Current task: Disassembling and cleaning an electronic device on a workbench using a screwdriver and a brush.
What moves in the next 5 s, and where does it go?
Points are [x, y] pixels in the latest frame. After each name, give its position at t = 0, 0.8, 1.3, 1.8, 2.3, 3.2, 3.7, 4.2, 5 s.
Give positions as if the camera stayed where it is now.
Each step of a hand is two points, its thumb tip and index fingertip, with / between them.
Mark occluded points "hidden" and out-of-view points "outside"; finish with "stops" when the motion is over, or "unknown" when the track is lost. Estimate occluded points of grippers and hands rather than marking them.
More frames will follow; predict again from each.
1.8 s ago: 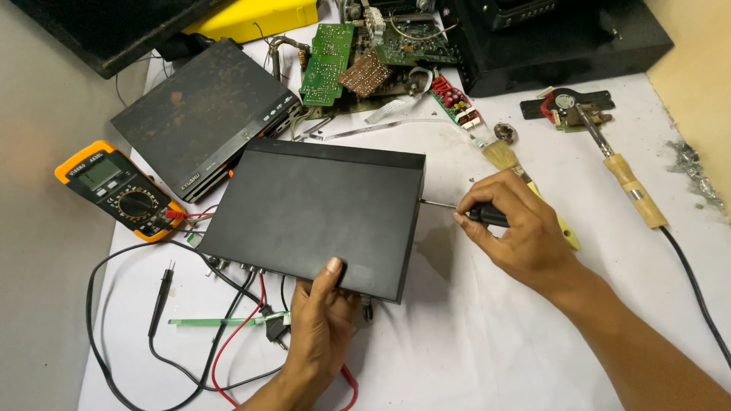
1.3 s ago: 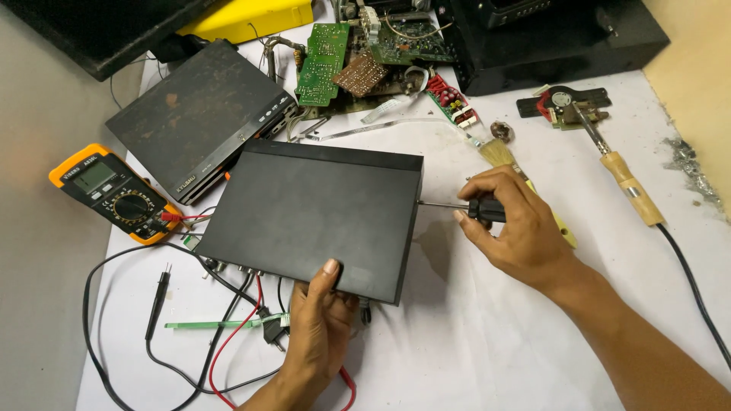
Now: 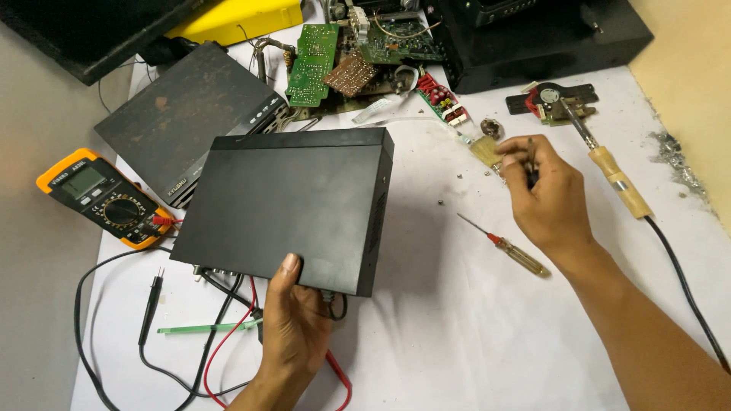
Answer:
black DVD player with power cord: [286, 210] [297, 215] stops
stubby black-handled screwdriver: [531, 169] [500, 173] [495, 177] [510, 196] [508, 199] [455, 248] [446, 273] [442, 273] [441, 283]
left hand: [293, 257]/[311, 251] [310, 260]/[328, 254] [312, 259]/[330, 254] [316, 257]/[332, 249] stops
right hand: [518, 158]/[500, 154] [496, 177]/[496, 167] [487, 182]/[489, 173] [490, 173]/[477, 182] [488, 173]/[477, 183] [414, 259]/[409, 254] [396, 277]/[400, 270] [393, 277]/[399, 269] [398, 275]/[397, 265]

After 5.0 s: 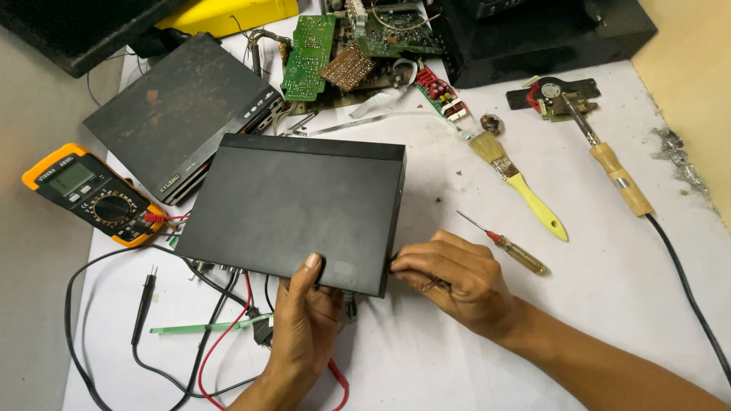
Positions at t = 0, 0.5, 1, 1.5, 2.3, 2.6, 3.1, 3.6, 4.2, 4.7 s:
black DVD player with power cord: [295, 212] [296, 212] [298, 213] [262, 193] [268, 195] [270, 195] [265, 196] [268, 197] [263, 197] [268, 199]
stubby black-handled screwdriver: [440, 282] [437, 282] [450, 240] [431, 249] [423, 249] [427, 243] [430, 245] [431, 248] [424, 240] [428, 240]
left hand: [316, 257]/[325, 249] [317, 258]/[329, 245] [319, 259]/[332, 247] [290, 240]/[293, 224] [294, 241]/[301, 225] [295, 241]/[299, 224] [295, 241]/[305, 233] stops
right hand: [396, 273]/[395, 264] [391, 276]/[397, 264] [433, 245]/[422, 225] [422, 252]/[407, 236] [415, 253]/[403, 236] [413, 256]/[401, 237] [424, 249]/[415, 220] [425, 244]/[418, 227] [415, 253]/[421, 228] [423, 242]/[424, 233]

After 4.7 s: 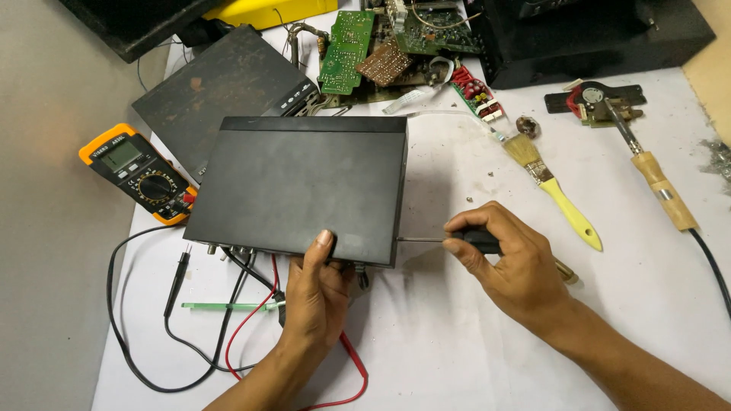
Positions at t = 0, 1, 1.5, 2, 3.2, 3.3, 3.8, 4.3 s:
black DVD player with power cord: [302, 190] [312, 194] [307, 192] [310, 193] [429, 167] [422, 153] [365, 114] [332, 105]
stubby black-handled screwdriver: [459, 240] [465, 247] [461, 244] [464, 243] hidden hidden [527, 198] [527, 198]
left hand: [326, 235]/[331, 222] [335, 239]/[341, 230] [331, 238]/[331, 222] [332, 238]/[339, 223] [259, 247]/[263, 213] [318, 260]/[278, 201] [311, 186]/[281, 166] [278, 161]/[251, 139]
right hand: [453, 242]/[453, 234] [459, 238]/[456, 232] [440, 261]/[448, 235] [448, 254]/[453, 231] [488, 161]/[478, 174] [481, 146]/[470, 159] [408, 144]/[424, 130] [496, 113]/[443, 92]

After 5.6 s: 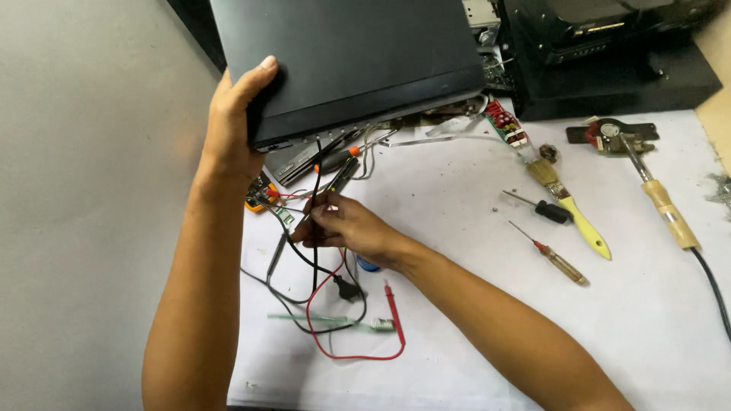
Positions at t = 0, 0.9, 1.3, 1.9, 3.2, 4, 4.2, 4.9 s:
black DVD player with power cord: [348, 57] [313, 74] [341, 83] [353, 94] [341, 90] [408, 190] [403, 190] [324, 92]
black multimeter probe with lead: [278, 253] [278, 253] [278, 253] [414, 187] [386, 238] stops
left hand: [272, 65]/[275, 53] [243, 97]/[251, 97] [279, 115]/[283, 111] [296, 128]/[293, 122] [301, 122]/[287, 118] [333, 172]/[348, 159] [318, 165]/[321, 174] [294, 119]/[279, 121]
right hand: [311, 212]/[307, 215] [395, 138]/[374, 141] [446, 159]/[437, 141] [449, 229]/[439, 229] [444, 205]/[435, 191] [484, 75]/[481, 72] [463, 86]/[461, 85] [463, 198]/[447, 196]

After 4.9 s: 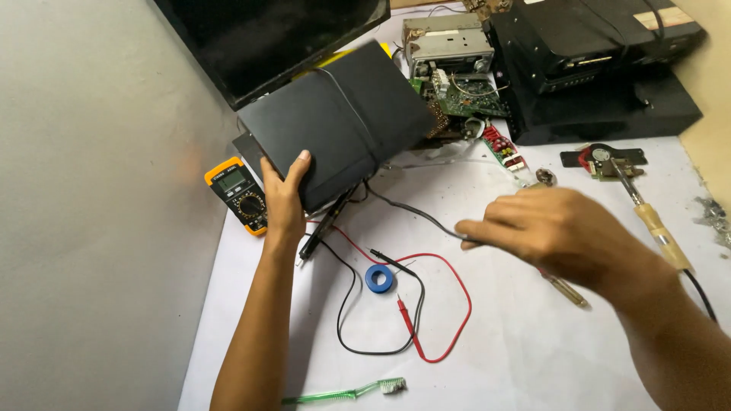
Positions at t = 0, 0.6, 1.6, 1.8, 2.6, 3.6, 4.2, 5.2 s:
black DVD player with power cord: [337, 123] [421, 201] [354, 132] [332, 135] [312, 122] stops
amber tester screwdriver with red collar: [565, 289] [565, 289] [565, 289] [565, 289] [565, 289] [551, 273] [553, 271] [544, 276]
blue solder spool: [380, 279] [380, 279] [380, 279] [380, 279] [380, 279] [380, 279] [380, 279] [363, 264]
red multimeter probe with lead: [409, 325] [409, 325] [409, 325] [409, 325] [409, 325] [418, 351] [357, 340] [329, 314]
black multimeter probe with lead: [394, 264] [394, 264] [394, 264] [394, 264] [394, 264] [380, 259] hidden [306, 253]
left hand: [305, 148]/[289, 149] [329, 191]/[342, 178] [307, 161]/[303, 165] [293, 151]/[291, 166] [314, 197]/[313, 157] [434, 309]/[443, 271] [291, 229]/[304, 223] [366, 285]/[373, 265]
right hand: [477, 230]/[461, 227] [448, 138]/[439, 136] [419, 127]/[380, 120] [384, 118]/[359, 117] [347, 114]/[357, 131] [543, 290]/[542, 263] [550, 285]/[543, 265] [542, 287]/[535, 266]

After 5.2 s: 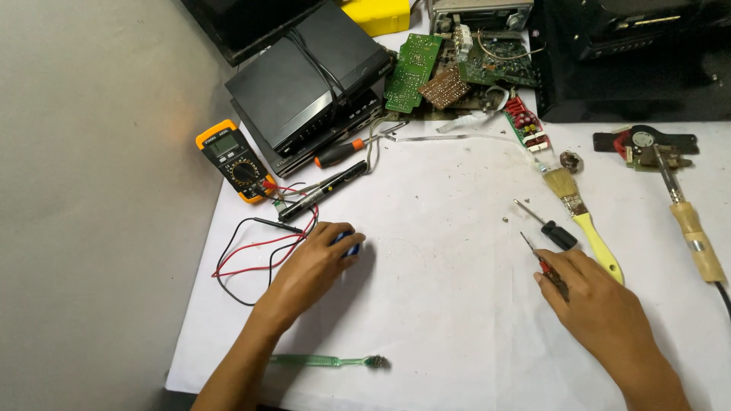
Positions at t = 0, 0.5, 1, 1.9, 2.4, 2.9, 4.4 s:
stubby black-handled screwdriver: [549, 228] [549, 228] [549, 228] [549, 228] [549, 228] [549, 228] [529, 205]
amber tester screwdriver with red collar: [547, 268] [545, 266] [538, 266] [414, 229] [310, 204] [331, 187] [331, 187]
yellow-handled paintbrush: [584, 221] [584, 221] [584, 221] [584, 221] [584, 221] [571, 189] [622, 222]
blue solder spool: [347, 242] [262, 216] [255, 220] [240, 228] stops
red multimeter probe with lead: [317, 284] [305, 271] [305, 271] [304, 279] [285, 268] [293, 271] [293, 271]
black desoldering pump: [324, 191] [324, 191] [324, 191] [314, 187] [305, 186] stops
left hand: [357, 259]/[365, 239] [267, 226]/[269, 199] [281, 211]/[281, 190] [316, 234]/[325, 225] [287, 221]/[295, 218] [318, 212]/[322, 207] [523, 220]/[512, 206]
right hand: [545, 278]/[540, 254] [542, 275]/[538, 251] [534, 275]/[532, 251] [424, 241]/[419, 226] [326, 191]/[318, 193] [556, 215]/[566, 202] [624, 241]/[632, 211]

